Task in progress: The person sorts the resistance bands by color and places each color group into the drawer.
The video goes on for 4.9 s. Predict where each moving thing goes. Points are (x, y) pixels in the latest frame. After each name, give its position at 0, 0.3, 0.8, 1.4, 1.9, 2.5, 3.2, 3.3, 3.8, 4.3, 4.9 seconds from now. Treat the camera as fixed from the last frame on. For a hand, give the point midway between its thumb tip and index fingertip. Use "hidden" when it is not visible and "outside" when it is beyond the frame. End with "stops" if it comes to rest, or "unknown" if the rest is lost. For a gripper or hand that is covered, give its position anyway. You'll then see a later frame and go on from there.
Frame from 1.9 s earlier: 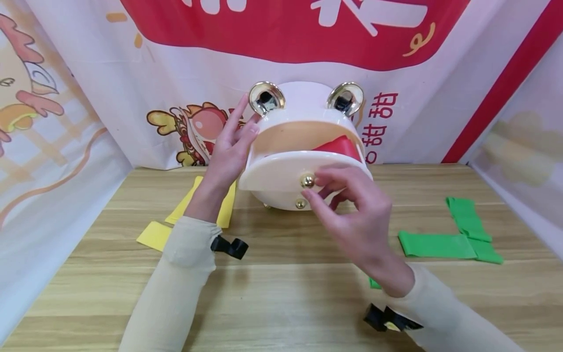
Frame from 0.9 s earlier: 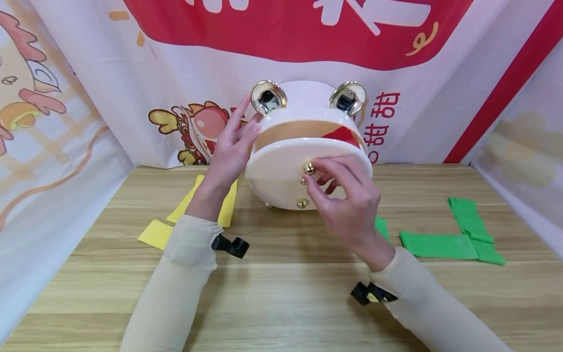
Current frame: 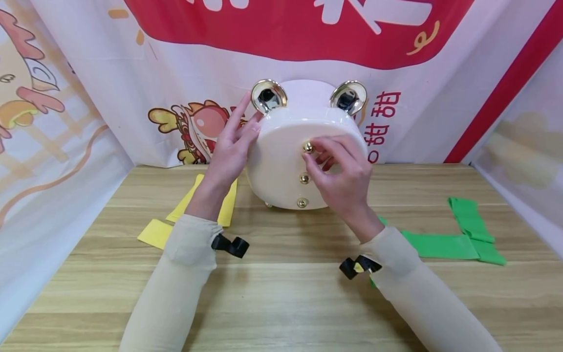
white rectangular drawer with gold knob: (304, 177) (304, 177) (304, 177) (304, 177) (304, 176) (304, 177) (307, 184) (307, 185) (308, 191) stops
right hand: (303, 148) (303, 147) (305, 164) (299, 182) (296, 180) (297, 181) (299, 197) (300, 200) (300, 211) (300, 216) (301, 218)

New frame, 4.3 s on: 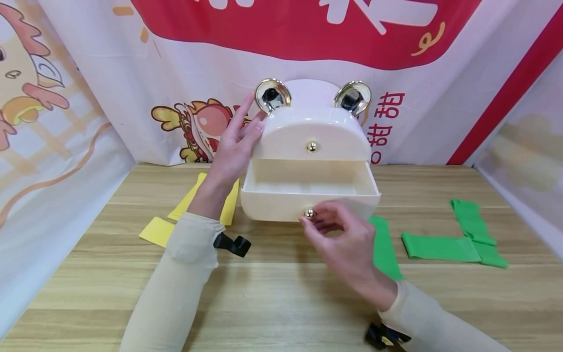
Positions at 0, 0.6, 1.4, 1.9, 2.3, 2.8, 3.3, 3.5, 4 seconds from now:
green resistance band: (384, 251) (384, 251) (384, 251) (384, 251) (384, 251) (381, 255) (381, 251) (381, 244) (394, 191)
right hand: (302, 216) (304, 218) (396, 161) (376, 201) (373, 214) (371, 221) (375, 219) (379, 209) (404, 169)

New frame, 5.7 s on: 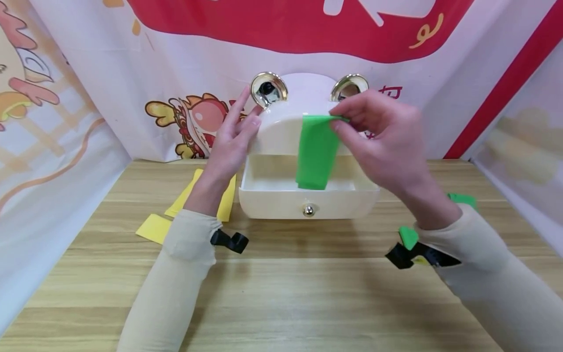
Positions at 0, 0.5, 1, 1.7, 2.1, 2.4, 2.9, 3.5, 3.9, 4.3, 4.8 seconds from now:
green resistance band: (318, 152) (277, 161) (282, 166) (314, 180) (310, 187) stops
green resistance band: (409, 237) (409, 237) (409, 237) (409, 237) (409, 237) (409, 237) (409, 237) (409, 237) (409, 237) (434, 247) (437, 249)
right hand: (327, 117) (283, 134) (291, 148) (322, 169) (331, 170) (333, 165) (378, 151) (400, 197) (394, 224) (394, 233) (393, 239)

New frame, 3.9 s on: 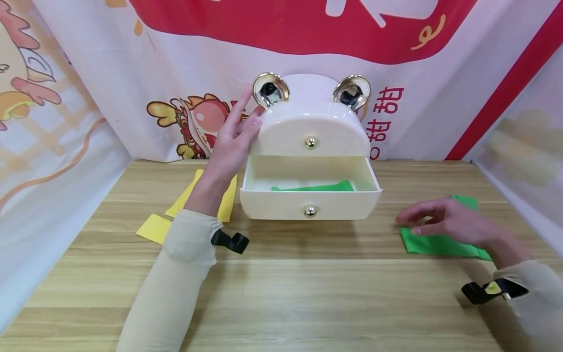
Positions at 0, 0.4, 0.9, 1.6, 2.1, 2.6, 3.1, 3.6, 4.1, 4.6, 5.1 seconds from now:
green resistance band: (437, 244) (438, 248) (440, 249) (426, 229) (412, 202) (415, 175) (411, 148) (388, 131) (346, 135) (305, 148) (276, 154)
right hand: (396, 225) (395, 235) (395, 240) (401, 211) (409, 175) (418, 138) (417, 101) (400, 73) (349, 88) (303, 108) (275, 121)

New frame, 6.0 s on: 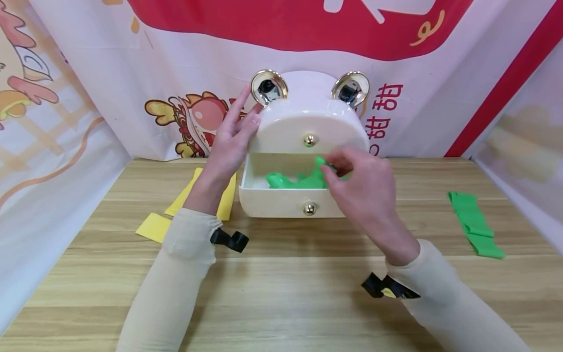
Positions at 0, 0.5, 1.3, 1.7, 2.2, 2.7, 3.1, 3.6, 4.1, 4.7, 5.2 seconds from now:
green resistance band: (474, 225) (474, 225) (474, 225) (474, 225) (474, 225) (474, 225) (474, 225) (472, 224) (465, 219) (437, 192) (425, 174)
right hand: (317, 165) (328, 171) (387, 145) (439, 151) (451, 170) (460, 186) (458, 190) (454, 191) (451, 184) (440, 162) (431, 135)

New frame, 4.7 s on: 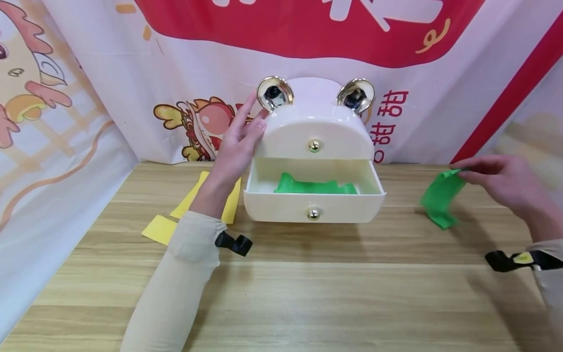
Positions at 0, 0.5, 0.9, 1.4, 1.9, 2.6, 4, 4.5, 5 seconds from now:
green resistance band: (441, 198) (426, 178) (419, 161) (408, 134) (352, 120) (278, 149) (322, 184) stops
right hand: (446, 168) (436, 141) (433, 119) (432, 78) (374, 64) (292, 114) (346, 171) (345, 169) (312, 210)

